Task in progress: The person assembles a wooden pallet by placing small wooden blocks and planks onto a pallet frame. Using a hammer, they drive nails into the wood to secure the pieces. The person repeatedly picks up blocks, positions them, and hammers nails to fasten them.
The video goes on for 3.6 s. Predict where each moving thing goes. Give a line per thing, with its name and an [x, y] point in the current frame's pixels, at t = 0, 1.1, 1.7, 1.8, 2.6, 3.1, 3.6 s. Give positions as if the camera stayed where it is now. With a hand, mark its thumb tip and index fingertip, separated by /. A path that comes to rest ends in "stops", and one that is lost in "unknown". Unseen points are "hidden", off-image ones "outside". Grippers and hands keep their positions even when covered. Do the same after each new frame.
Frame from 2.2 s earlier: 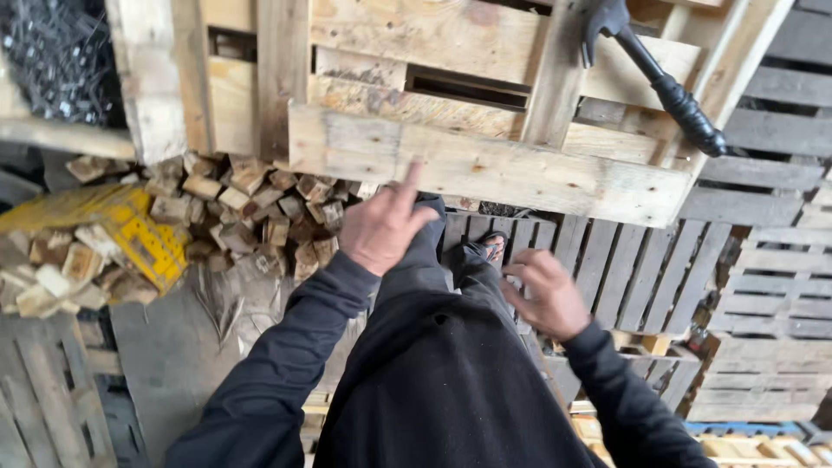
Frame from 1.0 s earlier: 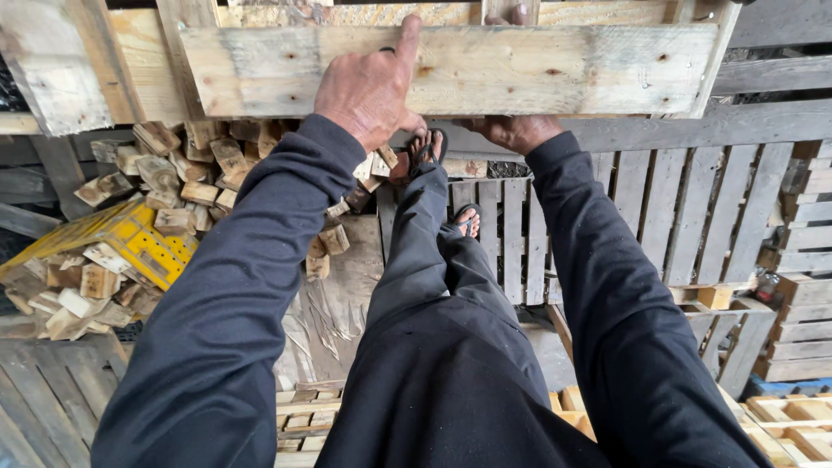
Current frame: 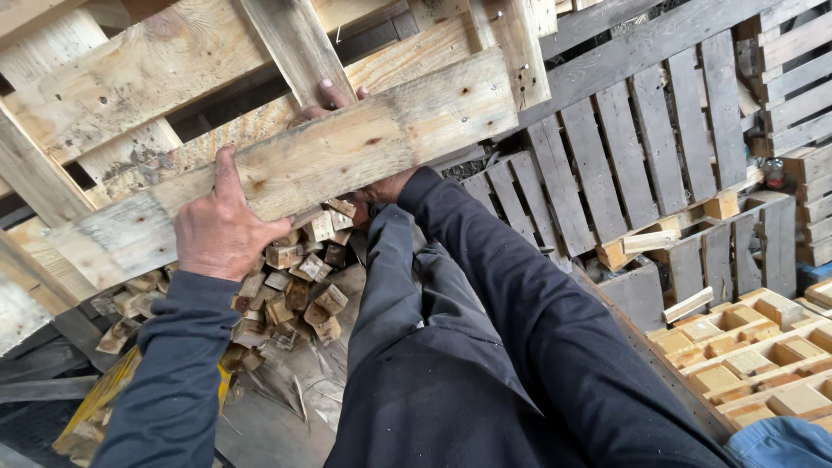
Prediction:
black claw hammer: hidden hidden outside outside [339, 220] [346, 217] [365, 240]
pale plank with grey stains: [299, 166] [302, 139] [260, 162] stops
handful of nails: hidden hidden [216, 181] [219, 185] [217, 134] [292, 140] [297, 157]
left hand: [297, 219]/[222, 145] [308, 185]/[235, 114] [228, 168]/[231, 163] [235, 167]/[240, 164] [225, 125]/[233, 132] [312, 138]/[307, 130] [325, 152]/[320, 141]
right hand: [316, 189]/[293, 136] [325, 155]/[302, 120] outside outside [422, 239]/[434, 240] [418, 243]/[430, 250] [440, 269]/[449, 273]

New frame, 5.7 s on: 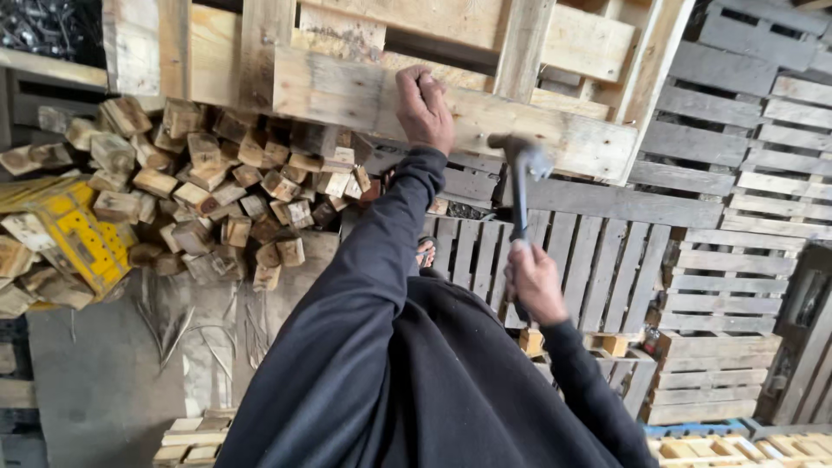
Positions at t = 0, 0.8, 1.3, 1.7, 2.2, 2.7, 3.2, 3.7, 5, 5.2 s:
black claw hammer: [520, 205] [505, 192] [501, 198] [520, 192] [517, 188] [511, 197] [492, 176] [501, 169] [753, 201] [497, 185]
handful of nails: hidden hidden [404, 127] [398, 137] [405, 117] [426, 114] [430, 117] hidden hidden hidden
left hand: [425, 70]/[428, 70] [425, 72]/[431, 78] [402, 96]/[417, 98] [395, 109]/[410, 114] [424, 114]/[413, 92] [448, 116]/[448, 105] [453, 128]/[456, 122] [396, 28]/[377, 4] [392, 32]/[381, 17] [393, 34]/[382, 22]
right hand: [517, 238]/[512, 252] [505, 237]/[506, 250] [491, 235]/[488, 250] [511, 233]/[509, 241] [506, 228]/[504, 233] [502, 234]/[498, 241] [500, 227]/[502, 234] [504, 219]/[502, 228] [665, 230]/[625, 186] [509, 224]/[511, 233]

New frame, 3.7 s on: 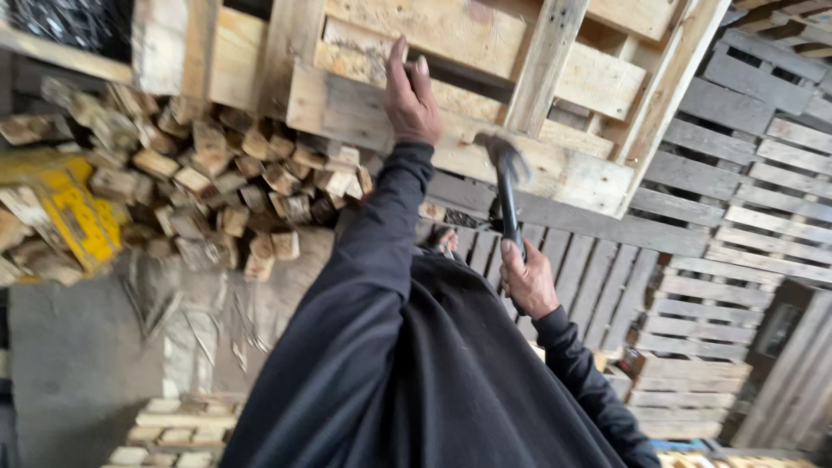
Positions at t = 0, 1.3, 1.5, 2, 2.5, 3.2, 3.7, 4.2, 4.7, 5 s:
black claw hammer: [507, 198] [741, 270] [502, 213] [532, 141] [588, 40] [620, 122] stops
pale plank with grey stains: [462, 140] [462, 140] [462, 140] [462, 140] [456, 141] [454, 139] [476, 136] [471, 144] [475, 164] [462, 165]
left hand: [420, 53]/[404, 28] [415, 56]/[406, 40] [416, 58]/[407, 46] [407, 55]/[406, 66] [298, 92]/[296, 91] [303, 91]/[296, 102] [328, 95]/[321, 95] [329, 126]/[290, 47] [306, 154]/[307, 57] [300, 149]/[302, 69]
right hand: [505, 245]/[502, 252] [659, 285]/[625, 237] [509, 251]/[511, 258] [541, 197]/[549, 204] [581, 107]/[597, 96] [368, 150]/[353, 132] [380, 131]/[360, 109] [356, 138]/[352, 115] [409, 205]/[419, 187] [573, 218]/[555, 200]

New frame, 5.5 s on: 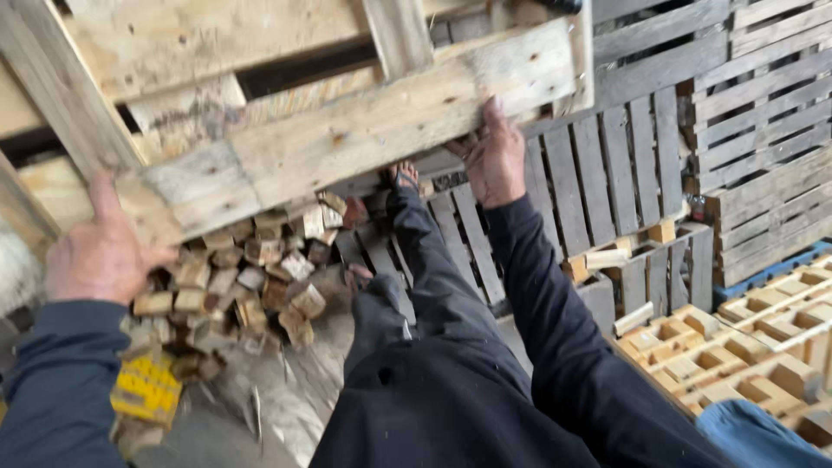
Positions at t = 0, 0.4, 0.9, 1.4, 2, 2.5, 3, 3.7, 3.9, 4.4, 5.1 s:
black claw hammer: [562, 4] [562, 4] [562, 4] [562, 4] [562, 4] [562, 4] [562, 4] [562, 4] [562, 4] [562, 4] outside
pale plank with grey stains: [358, 137] [383, 108] [318, 119] [328, 109] [329, 110] [328, 114] [322, 117] [340, 103] stops
handful of nails: hidden hidden hidden hidden hidden hidden hidden [286, 274] [288, 253] [265, 248] [163, 193]
left hand: [177, 249]/[103, 161] [197, 214]/[119, 144] [143, 190]/[127, 165] [161, 166]/[152, 156] [159, 166]/[146, 159] [158, 173]/[147, 166] [156, 174]/[144, 165] [266, 261]/[268, 238] [264, 231]/[266, 209] [234, 225]/[242, 218] [167, 176]/[174, 170]
right hand: [499, 104]/[479, 103] [507, 98]/[483, 103] [266, 196]/[267, 161] [264, 175]/[264, 155] [260, 175]/[256, 155] [258, 169]/[217, 165] [232, 186]/[214, 159] outside outside [359, 364]/[333, 339] outside

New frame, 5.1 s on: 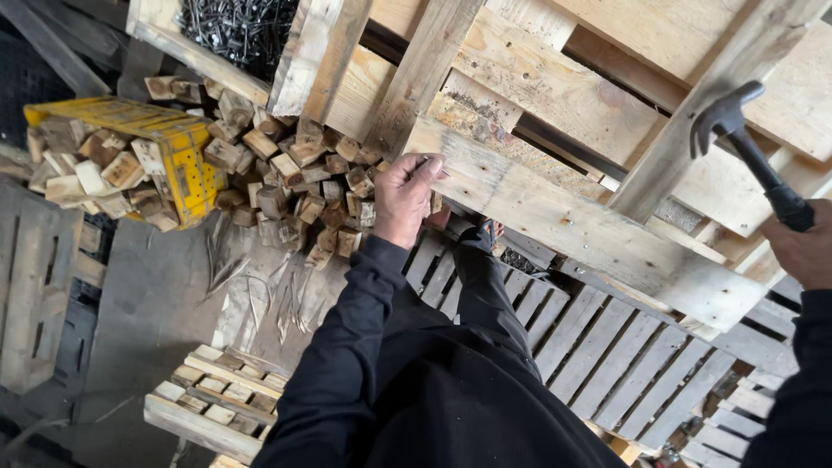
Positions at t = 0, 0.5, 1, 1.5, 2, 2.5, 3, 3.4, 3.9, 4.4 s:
black claw hammer: [757, 161] [503, 308] [499, 282] [485, 242] [589, 345] [595, 395] [745, 458] [614, 185] [519, 219] [507, 249]
handful of nails: [422, 166] [445, 154] [459, 152] hidden hidden hidden hidden hidden hidden [390, 140]
left hand: [437, 161]/[442, 160] [458, 153]/[458, 151] [480, 156]/[479, 150] [483, 167]/[484, 163] [431, 88]/[427, 93] [411, 99]/[398, 106] [412, 100]/[405, 109] [413, 99]/[403, 108] [410, 98]/[400, 108] [375, 119]/[384, 111]
right hand: [755, 219]/[779, 221] [485, 349]/[491, 344] [484, 329]/[488, 322] [489, 303]/[493, 299] [532, 369]/[530, 337] [612, 432]/[591, 356] [708, 444]/[689, 379] [572, 292]/[558, 299] [504, 278]/[504, 284] [500, 298]/[495, 303]

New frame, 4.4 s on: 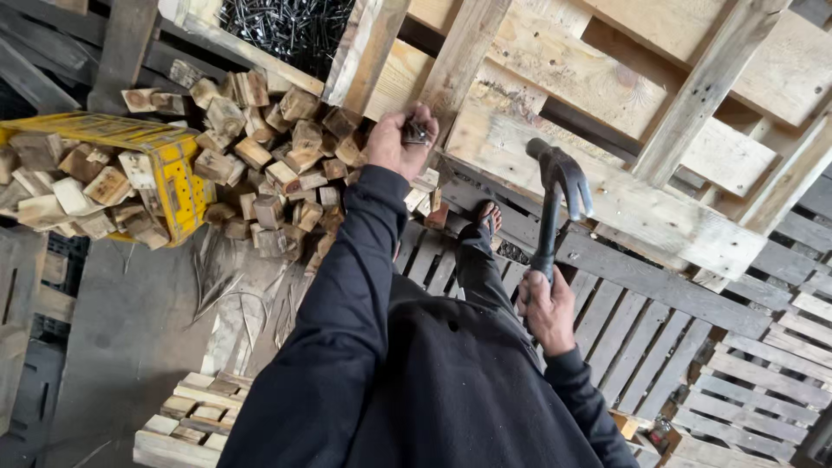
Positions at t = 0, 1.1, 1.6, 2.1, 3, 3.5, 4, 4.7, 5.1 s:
black claw hammer: [551, 218] [533, 214] [543, 234] [544, 212] [690, 205] [669, 288] [708, 293] [528, 198] [710, 131]
handful of nails: [416, 131] [441, 138] [459, 133] hidden hidden hidden hidden hidden hidden
left hand: [402, 112]/[411, 104] [443, 116]/[448, 126] [473, 130]/[474, 120] [476, 135]/[479, 127] [494, 78]/[472, 107] [489, 74]/[480, 97] [487, 71]/[473, 97] [475, 89]/[464, 105] [459, 164]/[469, 176]
right hand: [536, 270]/[528, 277] [520, 266]/[520, 272] [525, 272]/[525, 277] [527, 269]/[527, 272] [593, 297]/[574, 280] [672, 327]/[650, 276] [679, 320]/[659, 265] [553, 253]/[561, 259] [715, 184]/[739, 176]

